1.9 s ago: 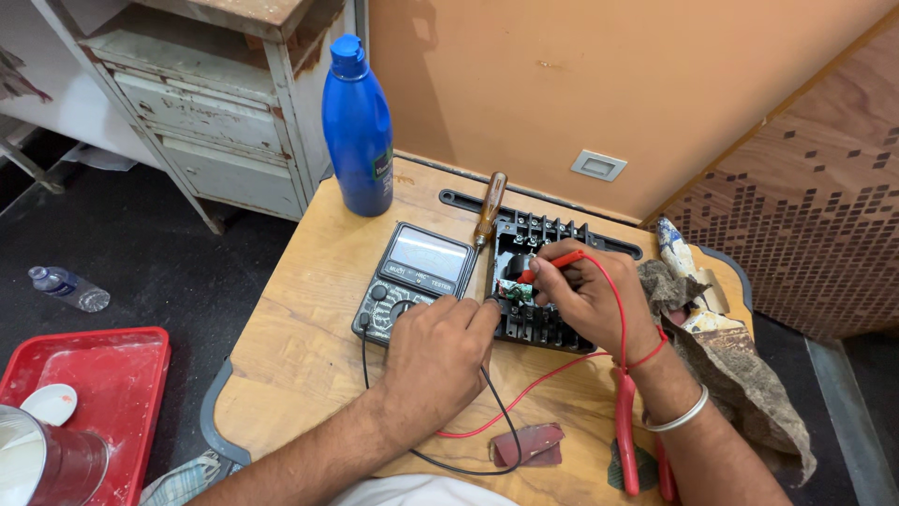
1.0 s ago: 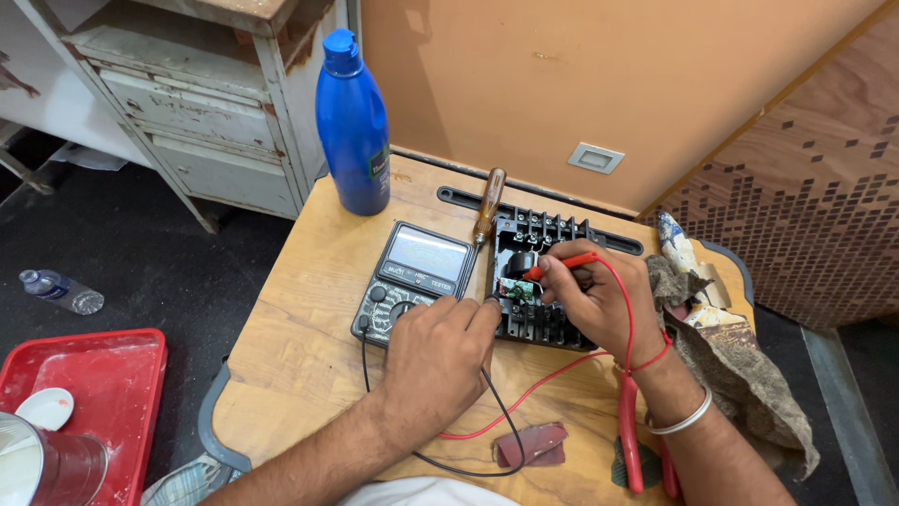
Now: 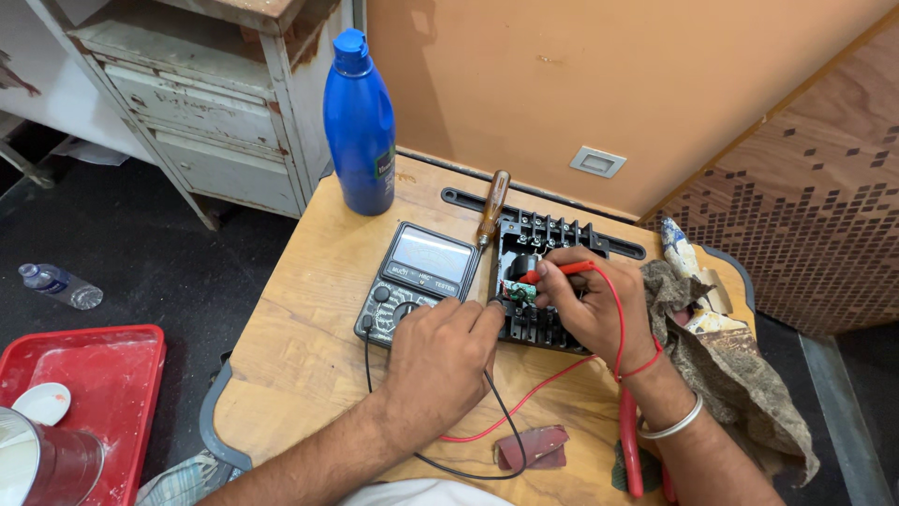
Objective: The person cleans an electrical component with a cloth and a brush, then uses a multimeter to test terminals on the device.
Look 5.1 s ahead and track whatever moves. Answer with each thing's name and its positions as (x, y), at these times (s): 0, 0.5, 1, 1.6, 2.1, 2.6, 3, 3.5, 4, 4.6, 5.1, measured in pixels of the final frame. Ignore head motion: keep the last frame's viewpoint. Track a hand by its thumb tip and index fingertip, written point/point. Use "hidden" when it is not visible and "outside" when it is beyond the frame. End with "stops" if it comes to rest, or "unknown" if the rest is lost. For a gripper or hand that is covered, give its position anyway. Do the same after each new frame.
red multimeter probe: (559, 270) (559, 272) (556, 273) (579, 269) (571, 282) (569, 285) (584, 285) stops
right hand: (545, 265)/(544, 270) (547, 264)/(543, 269) (542, 268)/(539, 271) (569, 261)/(561, 264) (557, 277)/(555, 278) (559, 279)/(557, 279) (573, 277)/(567, 280) stops

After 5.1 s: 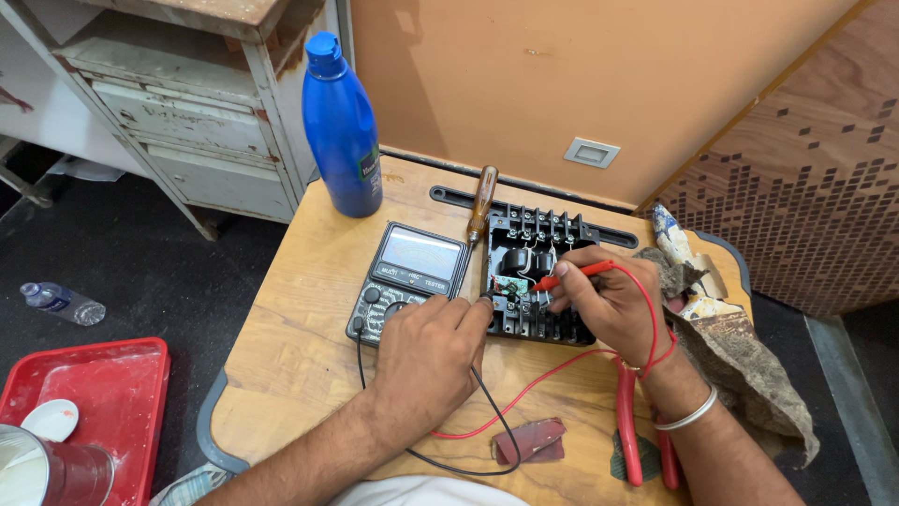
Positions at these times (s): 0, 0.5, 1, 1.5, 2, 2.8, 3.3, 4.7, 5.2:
red multimeter probe: (576, 274) (578, 273) (573, 275) (555, 277) (552, 281) (553, 269) (543, 284) stops
right hand: (562, 267)/(557, 273) (563, 263)/(559, 272) (559, 266)/(553, 272) (543, 273)/(539, 272) (541, 275)/(540, 275) (546, 262)/(536, 269) (533, 281)/(534, 278) stops

